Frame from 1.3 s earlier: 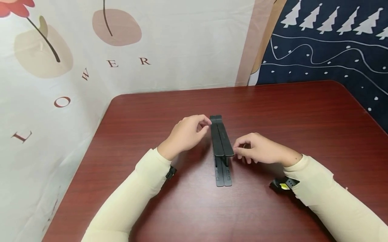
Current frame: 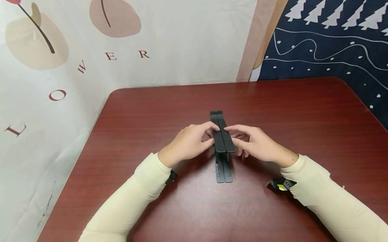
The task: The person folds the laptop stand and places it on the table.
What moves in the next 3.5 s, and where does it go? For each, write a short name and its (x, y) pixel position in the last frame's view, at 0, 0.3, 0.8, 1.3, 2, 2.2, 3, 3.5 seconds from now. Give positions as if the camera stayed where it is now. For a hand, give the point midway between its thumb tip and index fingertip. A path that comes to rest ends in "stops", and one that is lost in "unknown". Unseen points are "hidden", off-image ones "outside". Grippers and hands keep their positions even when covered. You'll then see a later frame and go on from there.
left hand: (211, 136) (212, 136) (212, 135) (212, 138) (211, 145) (211, 146) (213, 151) (212, 154)
right hand: (222, 136) (221, 136) (221, 136) (221, 139) (223, 148) (223, 150) (223, 154) (224, 156)

